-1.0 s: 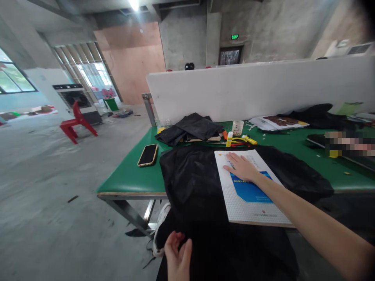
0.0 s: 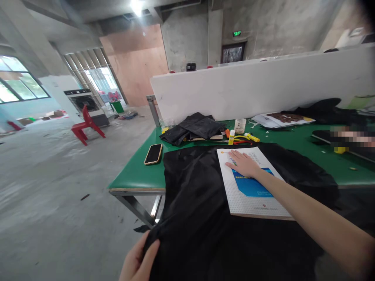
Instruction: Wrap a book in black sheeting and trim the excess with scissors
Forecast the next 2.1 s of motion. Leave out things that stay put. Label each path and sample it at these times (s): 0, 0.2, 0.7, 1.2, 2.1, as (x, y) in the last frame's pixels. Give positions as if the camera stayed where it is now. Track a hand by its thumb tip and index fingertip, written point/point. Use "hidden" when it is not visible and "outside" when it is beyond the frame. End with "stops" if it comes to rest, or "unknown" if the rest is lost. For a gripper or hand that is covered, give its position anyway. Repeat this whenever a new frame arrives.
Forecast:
black sheeting: (226, 222) (224, 223) (226, 218) (220, 211) (223, 229)
white and blue book: (251, 180) (251, 180) (251, 180) (258, 190) (246, 193)
left hand: (155, 234)/(158, 229) (150, 242)/(152, 240) (184, 180)/(188, 171) (196, 163)/(199, 156) (195, 188)/(192, 172)

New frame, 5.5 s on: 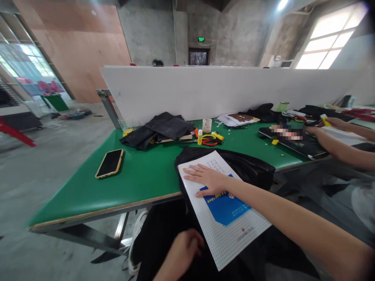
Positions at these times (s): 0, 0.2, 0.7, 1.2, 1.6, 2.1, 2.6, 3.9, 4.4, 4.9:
black sheeting: (226, 226) (220, 225) (209, 217) (192, 226) (190, 226) (182, 214) (183, 214) hidden (189, 230) (188, 233)
white and blue book: (224, 202) (223, 202) (218, 196) (192, 209) (190, 209) (195, 212) (207, 202) (204, 188) stops
left hand: (194, 228)/(201, 231) (192, 215)/(188, 204) (179, 214)/(185, 216) (132, 235)/(139, 240) (169, 155)/(168, 151) (142, 139)/(140, 140) (145, 138)/(144, 134) unknown
right hand: (197, 198)/(185, 177) (196, 198)/(185, 173) (191, 191)/(182, 169) (163, 207)/(152, 186) (161, 188)/(166, 166) (168, 183)/(173, 164) (184, 174)/(186, 159) (184, 164)/(189, 157) stops

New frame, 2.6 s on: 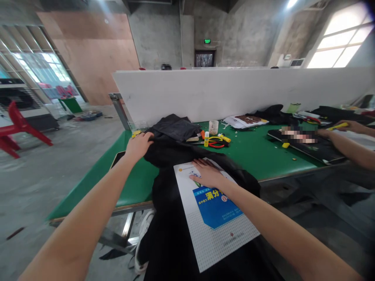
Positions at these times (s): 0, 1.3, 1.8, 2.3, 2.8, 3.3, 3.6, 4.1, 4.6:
black sheeting: (193, 219) hidden (197, 235) (196, 238) (192, 240) (192, 240) (192, 240) (191, 236) hidden
white and blue book: (213, 206) (210, 193) (208, 192) (209, 192) (226, 195) (215, 195) (203, 194) (204, 189) (204, 189)
right hand: (190, 177)/(192, 162) (191, 167)/(195, 160) (192, 166)/(196, 157) (191, 168)/(195, 158) (207, 169)/(207, 157) (194, 170)/(198, 157) (188, 163)/(193, 156) (268, 189)/(275, 187) unknown

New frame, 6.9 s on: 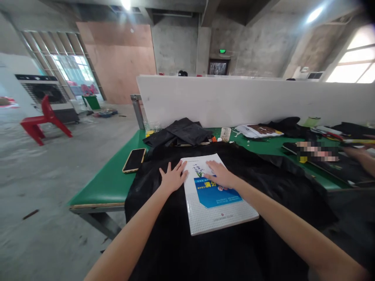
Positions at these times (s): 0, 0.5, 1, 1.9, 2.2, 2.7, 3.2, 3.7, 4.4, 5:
left hand: (187, 172)/(185, 162) (184, 180)/(181, 169) (214, 218)/(218, 216) unknown
right hand: (207, 174)/(208, 162) (219, 171)/(221, 167) (236, 163)/(232, 161) (247, 200)/(238, 204) (244, 203)/(242, 200) (248, 185)/(255, 178) (152, 171)/(154, 169) (138, 149)/(138, 151) (138, 142)/(138, 145) (196, 150)/(195, 150)

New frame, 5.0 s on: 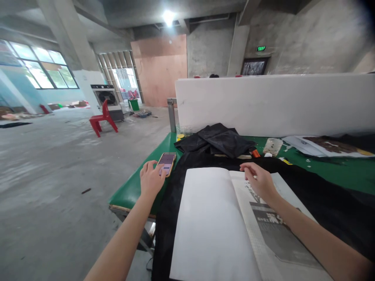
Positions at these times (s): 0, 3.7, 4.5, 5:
left hand: (163, 169)/(165, 166) (152, 145)/(159, 146) (143, 212)/(146, 205) (159, 245)/(163, 242)
right hand: (245, 169)/(242, 168) (241, 172)/(240, 174) (242, 176)/(238, 177) (228, 195)/(222, 183)

